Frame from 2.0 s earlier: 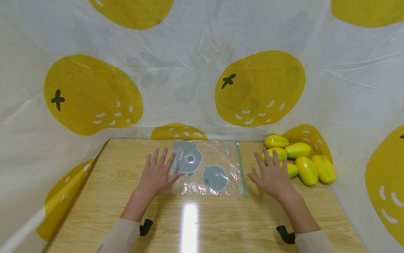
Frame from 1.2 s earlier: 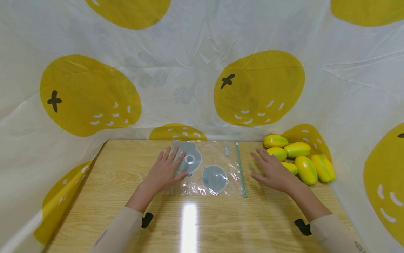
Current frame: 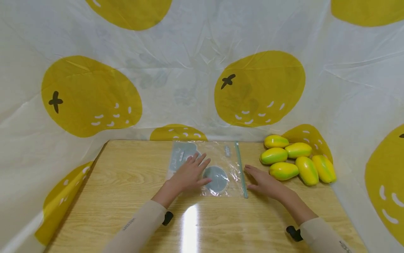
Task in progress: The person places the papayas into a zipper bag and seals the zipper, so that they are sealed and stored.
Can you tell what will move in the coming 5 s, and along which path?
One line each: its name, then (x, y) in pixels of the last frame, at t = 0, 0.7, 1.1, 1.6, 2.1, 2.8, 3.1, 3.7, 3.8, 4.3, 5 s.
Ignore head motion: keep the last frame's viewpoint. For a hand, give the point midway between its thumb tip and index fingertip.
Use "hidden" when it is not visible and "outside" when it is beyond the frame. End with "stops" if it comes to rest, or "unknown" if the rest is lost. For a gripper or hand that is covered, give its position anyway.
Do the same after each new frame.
left hand: (214, 170) (225, 175) (232, 177) (237, 184) (237, 183) (237, 181) (238, 178) (240, 175) stops
right hand: (250, 178) (248, 181) (247, 182) (246, 183) stops

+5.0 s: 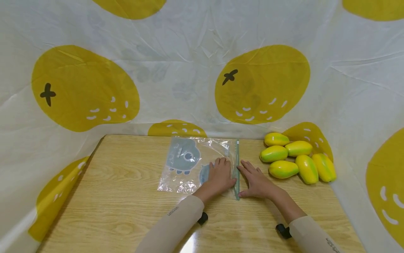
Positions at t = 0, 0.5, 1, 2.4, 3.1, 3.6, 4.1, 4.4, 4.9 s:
left hand: (237, 171) (233, 170) (232, 168) (225, 169) (225, 168) (231, 171) (233, 176) stops

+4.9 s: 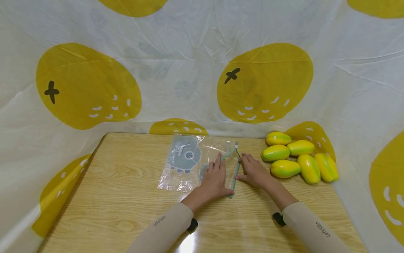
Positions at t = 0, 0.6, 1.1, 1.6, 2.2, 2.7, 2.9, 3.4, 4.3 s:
left hand: (234, 177) (229, 175) (226, 175) (224, 174) stops
right hand: (242, 170) (241, 170) (241, 171) (239, 173) (237, 174) (239, 174) (243, 172) (269, 162) (290, 170)

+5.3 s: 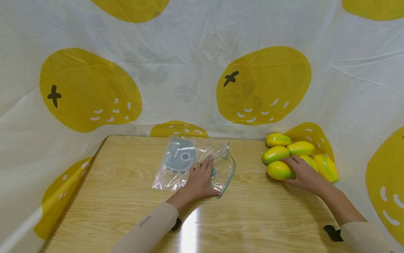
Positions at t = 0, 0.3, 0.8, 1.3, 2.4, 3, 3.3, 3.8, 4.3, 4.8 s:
yellow-green papaya: (282, 170) (278, 169) (264, 165) (246, 165) (225, 164) (223, 163) (222, 160) (219, 157) (215, 154) (212, 151)
right hand: (287, 172) (283, 171) (268, 166) (251, 165) (232, 165) (233, 164) (232, 163) (230, 161) (230, 158) (229, 156)

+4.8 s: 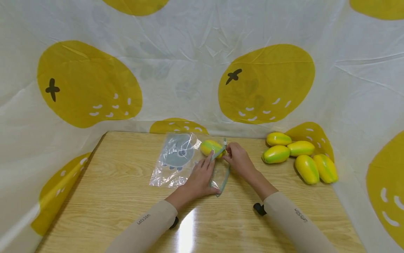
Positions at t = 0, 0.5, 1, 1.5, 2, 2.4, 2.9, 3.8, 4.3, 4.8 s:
yellow-green papaya: (276, 155) (276, 155) (276, 155) (276, 155) (276, 155) (276, 155) (273, 154) (252, 166) (237, 165) (228, 164)
right hand: (229, 155) (231, 155) (251, 155) (278, 156) (283, 155) (283, 155) (281, 155) (257, 166) (242, 166) (236, 165)

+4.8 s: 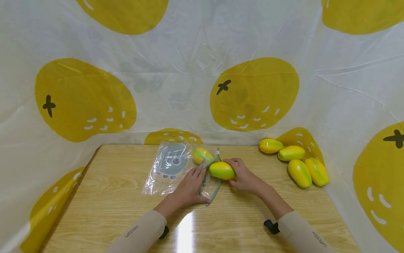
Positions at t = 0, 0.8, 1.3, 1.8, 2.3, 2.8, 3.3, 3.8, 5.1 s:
yellow-green papaya: (222, 170) (218, 170) (213, 167) (210, 164) (207, 160) stops
right hand: (231, 171) (225, 173) (224, 171) (224, 168) (223, 164) (225, 165) (243, 165) (277, 164) (300, 173)

